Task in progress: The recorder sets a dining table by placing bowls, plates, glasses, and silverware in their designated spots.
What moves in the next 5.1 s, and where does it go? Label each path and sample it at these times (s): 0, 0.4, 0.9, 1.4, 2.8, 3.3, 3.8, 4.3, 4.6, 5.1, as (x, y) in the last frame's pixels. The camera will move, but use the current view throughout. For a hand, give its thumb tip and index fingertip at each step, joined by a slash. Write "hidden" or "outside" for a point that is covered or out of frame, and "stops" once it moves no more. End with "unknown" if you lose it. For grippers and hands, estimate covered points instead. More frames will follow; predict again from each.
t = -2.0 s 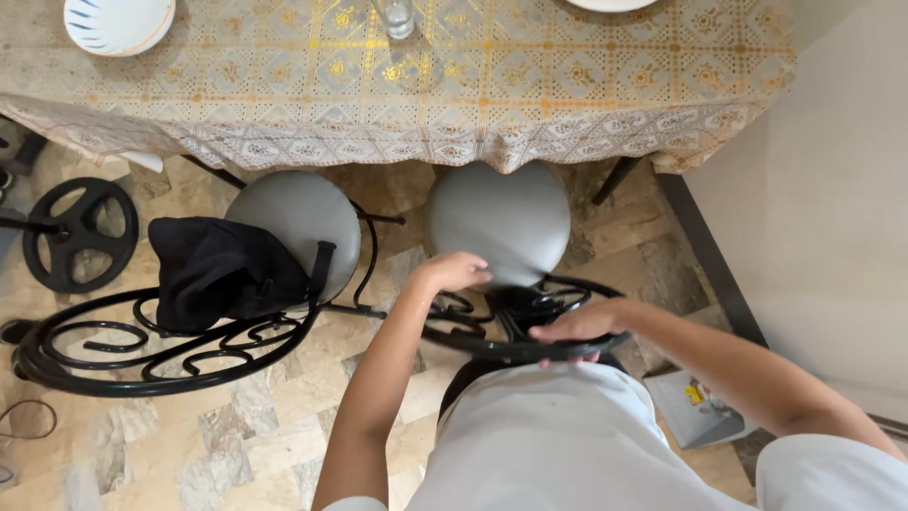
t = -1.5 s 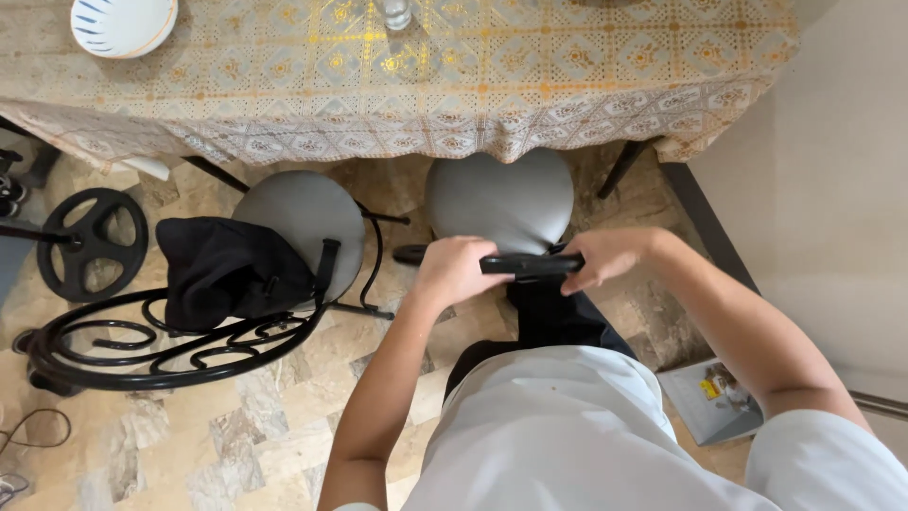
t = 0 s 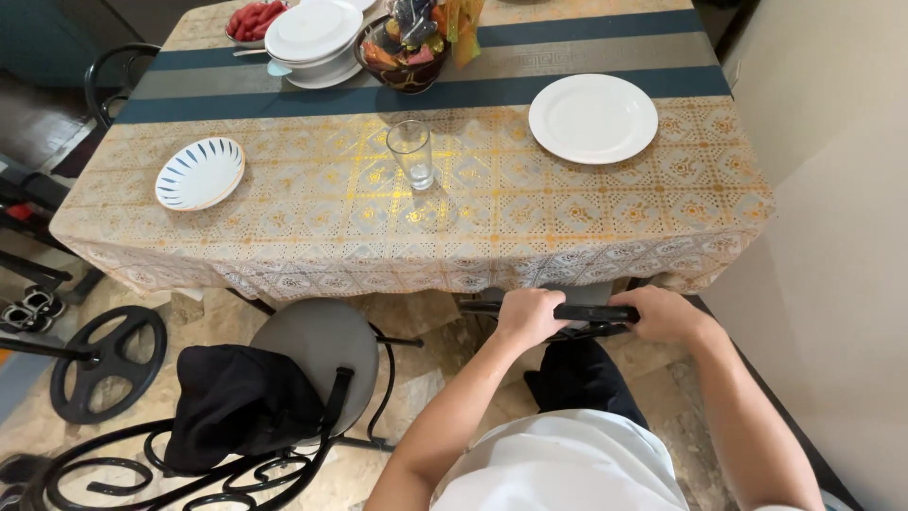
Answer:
black metal chair with grey seat: (550, 308) (558, 314) (574, 316) (547, 323) stops
black metal chair with grey seat and black bag: (263, 412) (263, 412) (263, 412) (263, 412) (244, 403) (227, 371) (242, 324) (250, 309) (249, 303) (243, 318)
left hand: (563, 324)/(552, 313) (581, 329)/(565, 319) (481, 373)/(475, 341) (235, 455)/(228, 435) (77, 476)/(78, 502) (67, 417)/(76, 436) (112, 352)/(115, 377) (152, 305)/(158, 324) (168, 303)/(168, 319) (163, 239)/(174, 240)
right hand: (632, 339)/(619, 327) (648, 331)/(624, 317) (579, 338)/(573, 296) (314, 427)/(302, 410) outside/(139, 477) (107, 463)/(137, 431) (176, 387)/(185, 363) (193, 339)/(192, 322) (178, 340)/(186, 317) (222, 236)/(232, 229)

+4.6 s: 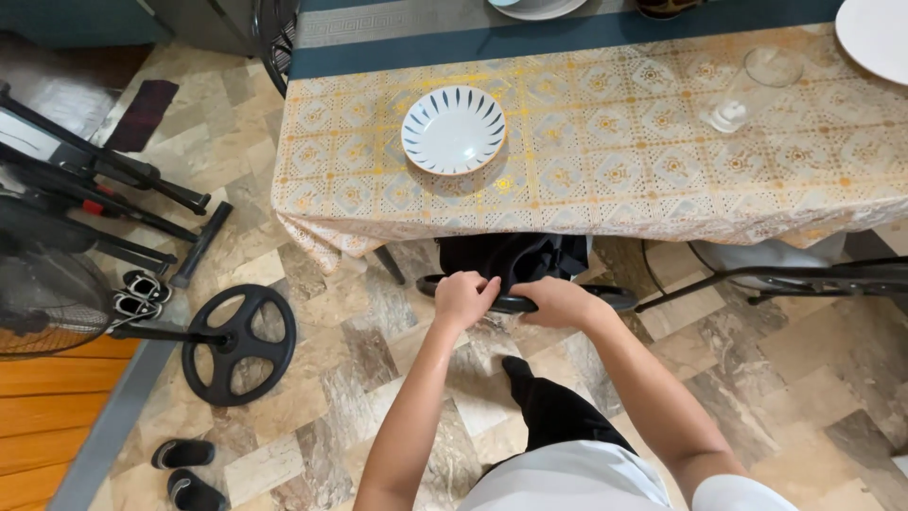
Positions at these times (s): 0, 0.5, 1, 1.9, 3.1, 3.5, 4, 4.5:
black metal chair with grey seat and black bag: (518, 274) (510, 295) stops
white bowl with blue stripes: (453, 129) (453, 129) (454, 131) (517, 116) (510, 124) stops
white dinner plate: (877, 35) (877, 35) (877, 35) (877, 35) outside (892, 80) outside hidden
clear drinking glass: (752, 89) (752, 89) (752, 89) (752, 89) (744, 85) (740, 94) (705, 163) (478, 338)
left hand: (498, 280)/(485, 298) (441, 210)/(437, 210) (424, 170)/(412, 159) (506, 156)/(473, 156) (759, 111)/(697, 80) (760, 118)/(715, 84) (734, 188)/(679, 140) (520, 339)/(440, 327)
right hand: (524, 321)/(510, 295) (521, 201)/(516, 192) (497, 160)/(508, 159) (593, 158)/(593, 164) (873, 98)/(859, 105) (828, 175)/(820, 179) (721, 183)/(716, 165) (511, 342)/(497, 328)

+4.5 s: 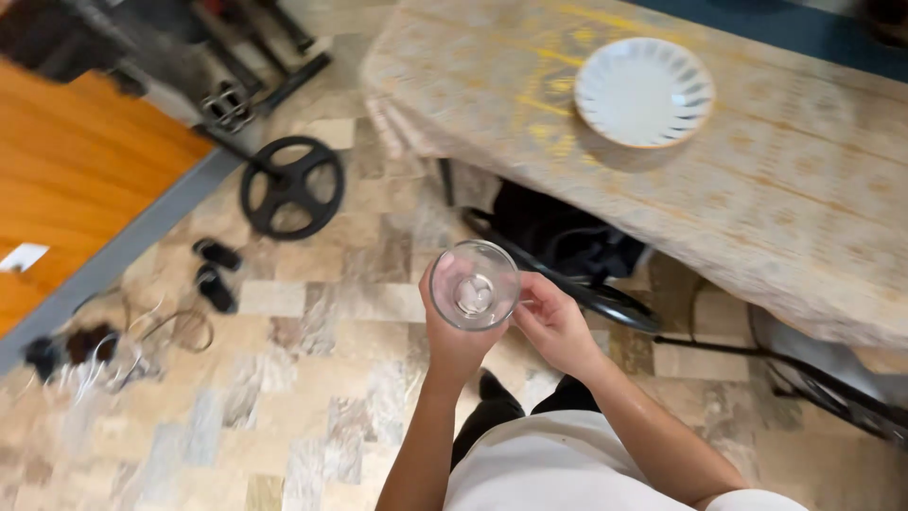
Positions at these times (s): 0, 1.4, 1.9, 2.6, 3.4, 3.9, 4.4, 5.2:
clear drinking glass: (474, 285) outside outside outside outside outside outside outside
left hand: (513, 307)/(446, 259) outside outside outside outside outside outside outside
right hand: (504, 305)/(498, 287) outside outside outside outside outside outside outside

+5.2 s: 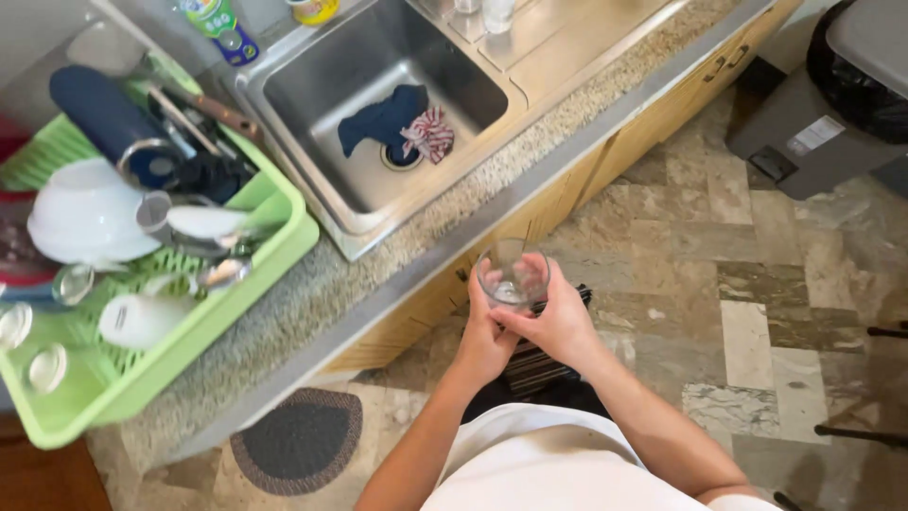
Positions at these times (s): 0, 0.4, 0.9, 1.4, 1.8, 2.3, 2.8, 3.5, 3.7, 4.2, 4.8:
clear drinking glass: (512, 277) (523, 89) outside outside outside outside outside hidden hidden hidden hidden
bunch of metal spoons and forks: (220, 273) (220, 273) (220, 273) (220, 273) (220, 273) (220, 273) (220, 273) (220, 273) (220, 273) (247, 268) (237, 272)
left hand: (525, 325)/(481, 262) (522, 174)/(495, 125) (512, 73)/(490, 51) (507, 59)/(483, 44) (507, 59)/(482, 46) (503, 87)/(479, 72) (474, 141)/(450, 125) (387, 281)/(403, 290) (360, 287)/(373, 288) (281, 258)/(280, 267) (254, 263)/(255, 269)
right hand: (494, 320)/(525, 258) (507, 161)/(537, 110) outside outside outside (535, 53)/(541, 21) (510, 126)/(504, 95) (380, 265)/(391, 255) (313, 246)/(315, 243) (281, 255)/(268, 250) (253, 253)/(241, 246)

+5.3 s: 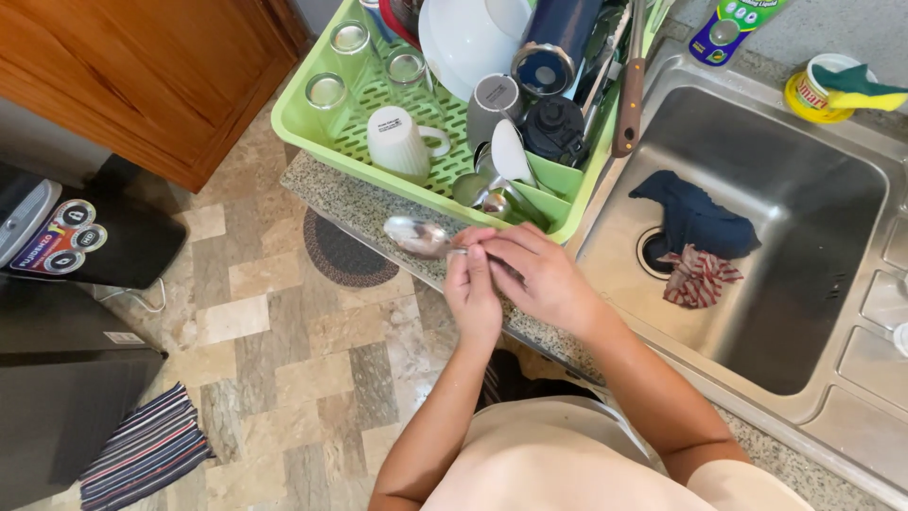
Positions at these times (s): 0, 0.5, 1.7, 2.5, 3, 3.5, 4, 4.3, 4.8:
bunch of metal spoons and forks: (428, 238) (419, 238) (429, 222) (417, 226) (437, 224) (436, 201) (452, 228) stops
left hand: (476, 244)/(494, 226) (458, 248)/(473, 248) (476, 249)/(487, 234) (445, 241)/(467, 254) (479, 241)/(476, 232) (476, 219)/(471, 193) (478, 249)/(499, 272) (467, 256)/(486, 273) (460, 255)/(486, 266)
right hand: (491, 262)/(479, 251) (518, 207)/(514, 205) (449, 225)/(455, 223) (511, 207)/(512, 209) (517, 231)/(518, 224) (496, 197)/(497, 193) (480, 236)/(478, 235) (501, 215)/(493, 219) (527, 174)/(535, 178)

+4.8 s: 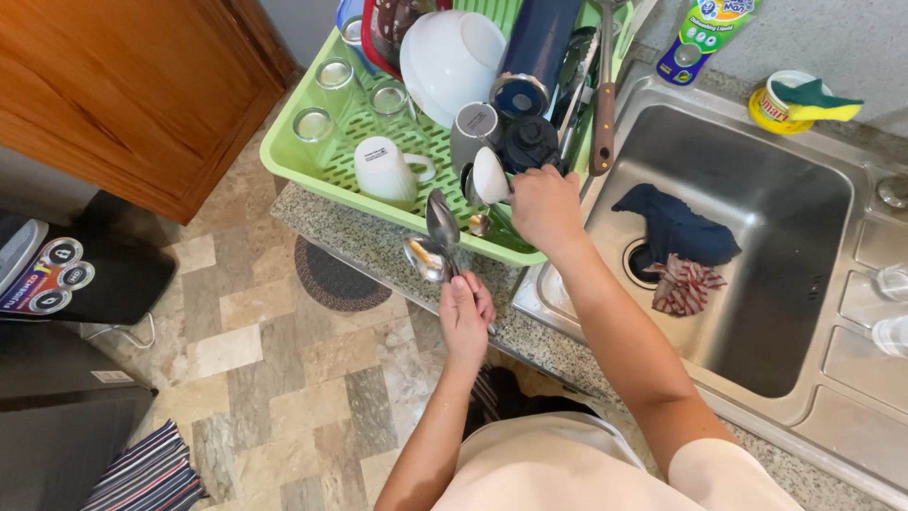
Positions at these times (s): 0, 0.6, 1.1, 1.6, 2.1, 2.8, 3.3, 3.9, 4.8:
bunch of metal spoons and forks: (441, 251) (453, 223) (484, 204) (482, 179) (486, 173) (486, 176) (488, 177) (506, 170) (498, 164)
left hand: (451, 279)/(477, 289) (508, 246)/(496, 236) (507, 237)/(523, 241) (502, 212)/(519, 214) (503, 209)/(520, 212) (503, 210)/(522, 214) (506, 208)/(525, 214) (527, 209)/(540, 196) (510, 183)/(528, 233)
right hand: (512, 197)/(520, 200) (536, 182)/(528, 191) (583, 151)/(582, 146) (599, 120)/(573, 121) (590, 126)/(583, 132) (586, 116)/(583, 125) (599, 104)/(596, 118) (646, 77)/(622, 73) (580, 120)/(574, 125)

